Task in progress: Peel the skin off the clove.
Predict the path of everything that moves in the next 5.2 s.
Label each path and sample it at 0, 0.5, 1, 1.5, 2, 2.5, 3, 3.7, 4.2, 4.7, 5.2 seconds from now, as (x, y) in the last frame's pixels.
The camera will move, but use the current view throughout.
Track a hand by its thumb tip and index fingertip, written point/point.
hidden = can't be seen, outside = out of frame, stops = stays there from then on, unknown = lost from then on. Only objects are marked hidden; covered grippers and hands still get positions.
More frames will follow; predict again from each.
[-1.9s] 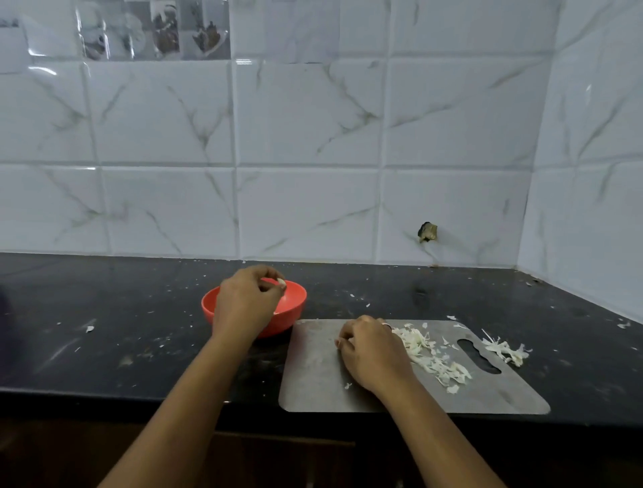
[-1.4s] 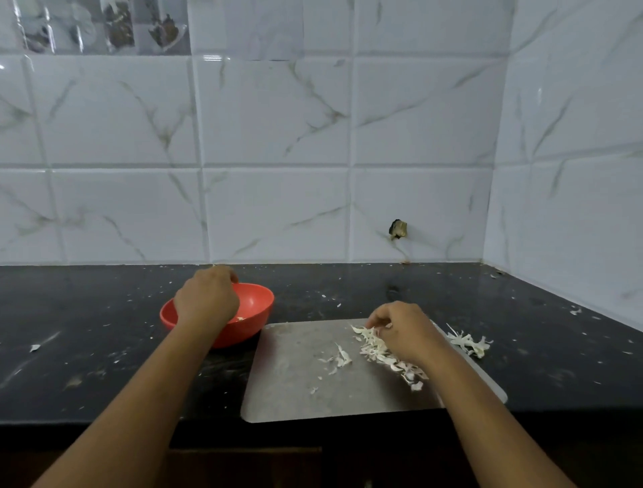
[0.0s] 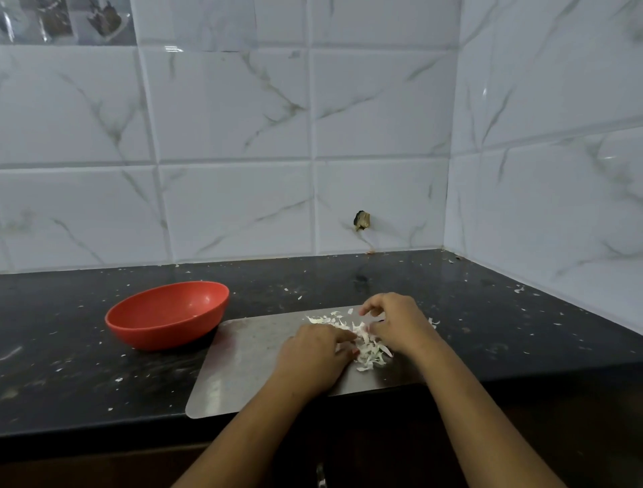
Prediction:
small garlic clove: hidden hidden hidden hidden (276, 342) (265, 343) (267, 338) (270, 339) (263, 342) stops
pile of white garlic skins: (362, 342) (354, 336) (340, 331) (352, 342) stops
left hand: (355, 341)/(356, 329) (324, 326)/(325, 309) (302, 323)/(316, 314) (265, 316)/(268, 318) (275, 338)/(268, 345) (261, 342)/(261, 349) (260, 336)/(260, 343) (263, 332)/(270, 338) (255, 341)/(255, 340) (257, 339)/(254, 340) (255, 345)/(257, 344)
right hand: (364, 324)/(356, 317) (374, 323)/(354, 323) (367, 320)/(349, 315) (275, 355)/(282, 325) (275, 335)/(274, 314) (268, 343)/(262, 341) (268, 338)/(265, 334) (268, 342)/(268, 341) (342, 337)/(329, 329) (273, 336)/(266, 342) (276, 341)/(263, 349)

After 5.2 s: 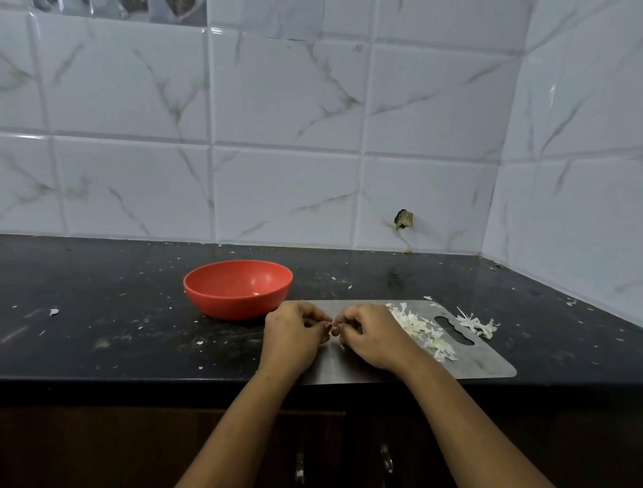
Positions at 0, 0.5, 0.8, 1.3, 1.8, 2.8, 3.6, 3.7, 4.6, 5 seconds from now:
small garlic clove: (334, 326) (333, 325) (336, 322) (334, 320) (334, 319) (334, 317) (343, 312) (342, 312) (336, 318) (341, 321)
left hand: (325, 325)/(330, 324) (325, 322)/(330, 317) (326, 325)/(332, 320) (325, 323)/(329, 318) (325, 319)/(328, 317) (327, 319)/(332, 314) (333, 315)/(338, 312) (332, 315)/(337, 312) (332, 315)/(341, 312) (336, 321)/(341, 320)
right hand: (344, 324)/(330, 331) (343, 324)/(330, 333) (346, 319)/(336, 331) (342, 318)/(340, 333) (341, 316)/(330, 315) (344, 316)/(338, 335) (351, 312)/(348, 323) (351, 311)/(348, 324) (338, 313)/(333, 319) (345, 316)/(342, 328)

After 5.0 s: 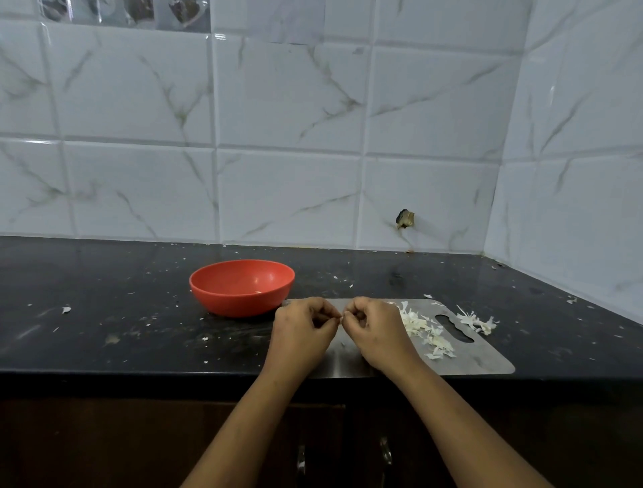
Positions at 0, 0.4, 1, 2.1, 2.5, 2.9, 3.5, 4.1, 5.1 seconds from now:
small garlic clove: (341, 318) (339, 317) (337, 319) (336, 314) (335, 314) (339, 312) (324, 307) (330, 310) (324, 322)
left hand: (337, 318)/(341, 316) (331, 319)/(339, 317) (332, 321)/(338, 320) (326, 314)/(331, 313) (327, 313)/(332, 310) (331, 311)/(339, 308) (318, 299)/(323, 304) (327, 299)/(328, 304) (328, 316)/(318, 318)
right hand: (345, 313)/(342, 325) (349, 304)/(342, 310) (341, 317)/(339, 324) (342, 311)/(334, 315) (345, 312)/(335, 321) (344, 306)/(335, 317) (351, 307)/(335, 311) (338, 312)/(329, 319) (334, 329)/(337, 336)

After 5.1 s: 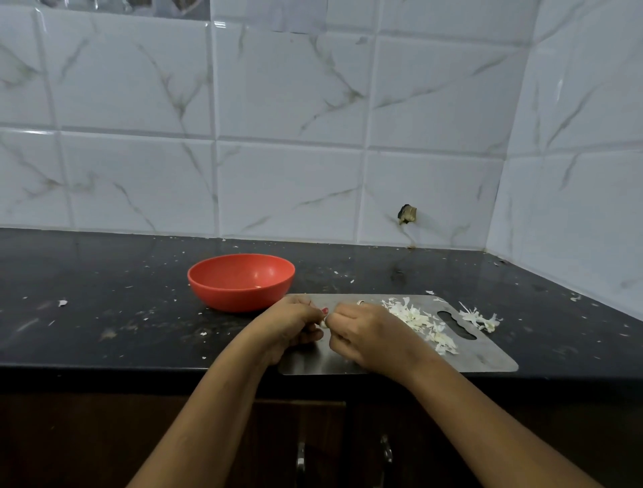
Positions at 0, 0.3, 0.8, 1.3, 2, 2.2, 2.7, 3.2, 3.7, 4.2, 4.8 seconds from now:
small garlic clove: (325, 318) (326, 296) (328, 282) (329, 301) (328, 299) (329, 304) (332, 309) (336, 307) (333, 308) (335, 307) (328, 313)
left hand: (328, 312)/(319, 314) (323, 286)/(318, 299) (319, 272)/(323, 286) (321, 298)/(323, 313) (320, 285)/(326, 304) (324, 287)/(327, 309) (326, 288)/(326, 313) (328, 302)/(331, 305) (323, 301)/(319, 313) (327, 302)/(330, 317) (325, 317)/(319, 318)
right hand: (335, 325)/(338, 332) (334, 291)/(331, 309) (333, 287)/(325, 294) (343, 306)/(345, 316) (333, 299)/(321, 297) (334, 304)/(324, 308) (334, 309)/(328, 315) (336, 308)/(331, 313) (334, 314)/(330, 317) (342, 308)/(340, 315) (371, 304)/(369, 309)

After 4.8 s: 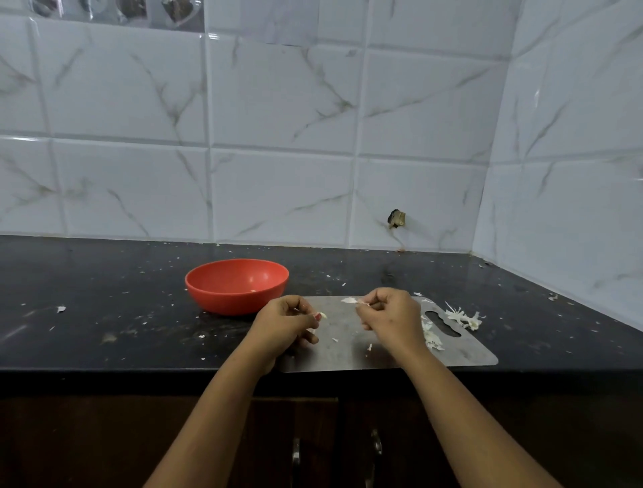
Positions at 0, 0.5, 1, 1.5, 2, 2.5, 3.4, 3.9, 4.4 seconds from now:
small garlic clove: (320, 315) (327, 319) (304, 293) hidden hidden hidden hidden hidden hidden
thin garlic clove: hidden hidden hidden hidden hidden hidden (337, 311) (356, 316) (347, 309)
pile of white garlic skins: (430, 333) (430, 333) (430, 333) (430, 333) (398, 319) (386, 318) (426, 336) stops
left hand: (318, 319)/(312, 319) (330, 321)/(325, 320) (307, 293)/(303, 296) (229, 277)/(241, 269) (323, 296)/(327, 287) (363, 336)/(365, 325) (321, 321)/(324, 309) (332, 324)/(336, 311) (346, 319)/(355, 300)
right hand: (361, 305)/(359, 310) (400, 302)/(403, 311) (355, 312)/(361, 316) (406, 301)/(391, 303) (410, 310)/(385, 310) (402, 313)/(388, 315) (335, 309)/(335, 311) (355, 317)/(356, 318) (343, 309)/(346, 313)

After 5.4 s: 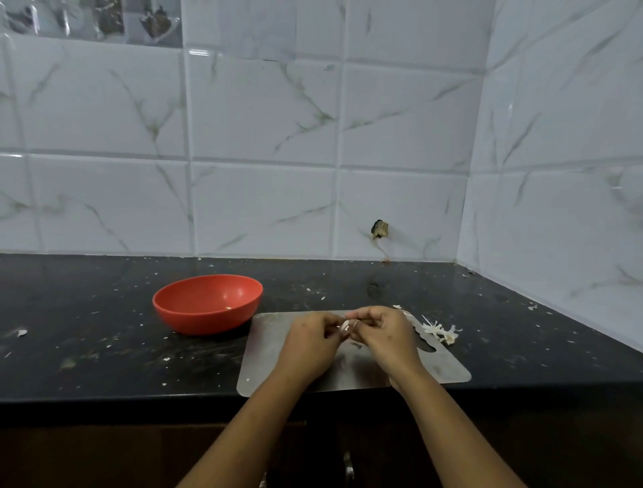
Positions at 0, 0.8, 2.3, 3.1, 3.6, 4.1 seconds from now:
thin garlic clove: (346, 326) (333, 325) (304, 328) (309, 329) stops
left hand: (347, 331)/(353, 326) (324, 322)/(334, 334) (292, 320)/(297, 329) (303, 324)/(299, 346) (301, 324)/(306, 338) (302, 330)/(308, 336)
right hand: (351, 323)/(343, 319) (336, 323)/(332, 322) (311, 328)/(305, 344) (318, 326)/(327, 345) (334, 320)/(325, 333) (318, 328)/(311, 337)

